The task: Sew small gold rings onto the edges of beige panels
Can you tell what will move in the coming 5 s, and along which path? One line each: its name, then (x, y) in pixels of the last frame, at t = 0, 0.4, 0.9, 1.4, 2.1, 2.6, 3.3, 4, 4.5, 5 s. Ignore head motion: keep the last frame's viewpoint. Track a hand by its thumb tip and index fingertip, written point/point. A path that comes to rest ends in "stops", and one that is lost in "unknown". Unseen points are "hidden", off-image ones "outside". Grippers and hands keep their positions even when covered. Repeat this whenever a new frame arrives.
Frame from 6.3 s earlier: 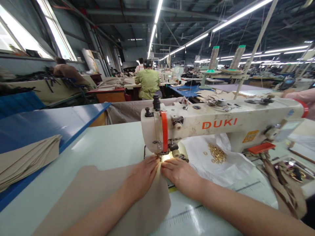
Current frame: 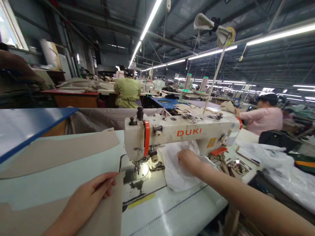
beige fabric panel: (81, 213) (79, 215) outside outside stops
small gold ring: hidden hidden (161, 176) (121, 188) (122, 190) (124, 191) (120, 194) (124, 192) stops
small beige fabric tab: hidden hidden hidden (117, 191) (118, 193) (119, 193) (118, 197) (120, 195) stops
left hand: (114, 180)/(117, 177) (114, 185)/(116, 183) (117, 192)/(120, 193) (114, 194)/(116, 199) (121, 193)/(115, 192) (124, 191)/(123, 190) (116, 200)/(114, 198) (122, 197)/(116, 195) (120, 197)/(116, 198) (119, 198)/(117, 201)
right hand: (176, 161)/(177, 156) (183, 160)/(179, 160) (163, 180)/(162, 180) (121, 191)/(123, 189) (123, 193)/(122, 191) (122, 192)/(127, 189) (121, 200)/(121, 201) (123, 197)/(127, 198) (124, 196)/(124, 196) (123, 196)/(123, 196)

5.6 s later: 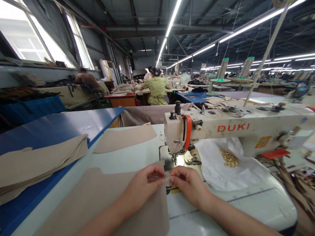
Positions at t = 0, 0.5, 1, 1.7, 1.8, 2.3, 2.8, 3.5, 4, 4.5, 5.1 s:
beige fabric panel: (108, 201) (108, 201) (108, 201) (108, 201) (108, 201) (108, 201) (117, 211) (122, 205) (124, 202) stops
small gold ring: (170, 175) (177, 181) (169, 176) (169, 175) (170, 175) (170, 176) hidden hidden hidden (174, 173) (173, 172)
small beige fabric tab: (167, 176) (174, 183) (166, 177) (167, 176) (167, 177) (168, 177) hidden hidden hidden hidden hidden
left hand: (163, 178)/(162, 176) (165, 193)/(164, 173) (164, 192)/(164, 170) (165, 178)/(169, 180) (165, 178)/(168, 182) (166, 177)/(169, 184) (167, 177)/(170, 183) (168, 176)/(170, 182) (171, 174)/(172, 179) stops
right hand: (171, 179)/(171, 184) (173, 185)/(178, 185) (166, 178)/(171, 179) unknown

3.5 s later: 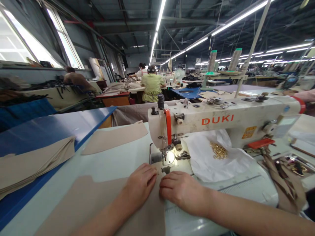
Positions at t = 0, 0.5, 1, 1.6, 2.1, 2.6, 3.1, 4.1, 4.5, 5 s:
beige fabric panel: (106, 206) (109, 201) (112, 200) (109, 202) (106, 205) (103, 207) (114, 194) (126, 176) (125, 179) (122, 184)
left hand: (156, 173)/(158, 179) (158, 171)/(161, 176) (159, 170)/(161, 176) (159, 171)/(162, 176) (159, 170)/(161, 176) (158, 173)/(162, 176) (163, 168)/(166, 171) (164, 156)/(167, 159) (163, 157)/(167, 159) (160, 166)/(166, 162)
right hand: (162, 199)/(164, 197) (162, 199)/(166, 199) (162, 199)/(166, 199) (162, 188)/(162, 185) (162, 188)/(160, 183) (162, 187)/(162, 184) (166, 181)/(166, 178) (168, 167)/(168, 166) (168, 169)/(168, 168) (168, 176)/(167, 174)

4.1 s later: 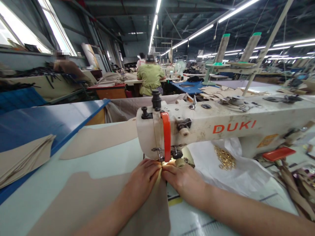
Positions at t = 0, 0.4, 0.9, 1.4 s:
beige fabric panel: (104, 204) (103, 207) (101, 212) (104, 205)
left hand: (160, 168)/(164, 170) (159, 169)/(164, 170) (155, 179)/(163, 172) (156, 177)/(164, 170)
right hand: (165, 179)/(165, 178) (165, 181)/(165, 180) (164, 192)/(164, 189) (164, 189)/(164, 185)

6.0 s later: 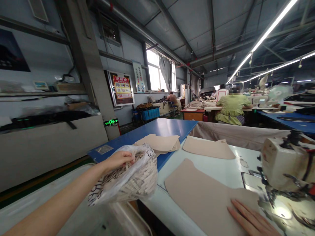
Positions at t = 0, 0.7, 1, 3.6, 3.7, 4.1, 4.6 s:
beige fabric panel: hidden (202, 197) (221, 192) hidden hidden hidden (222, 187)

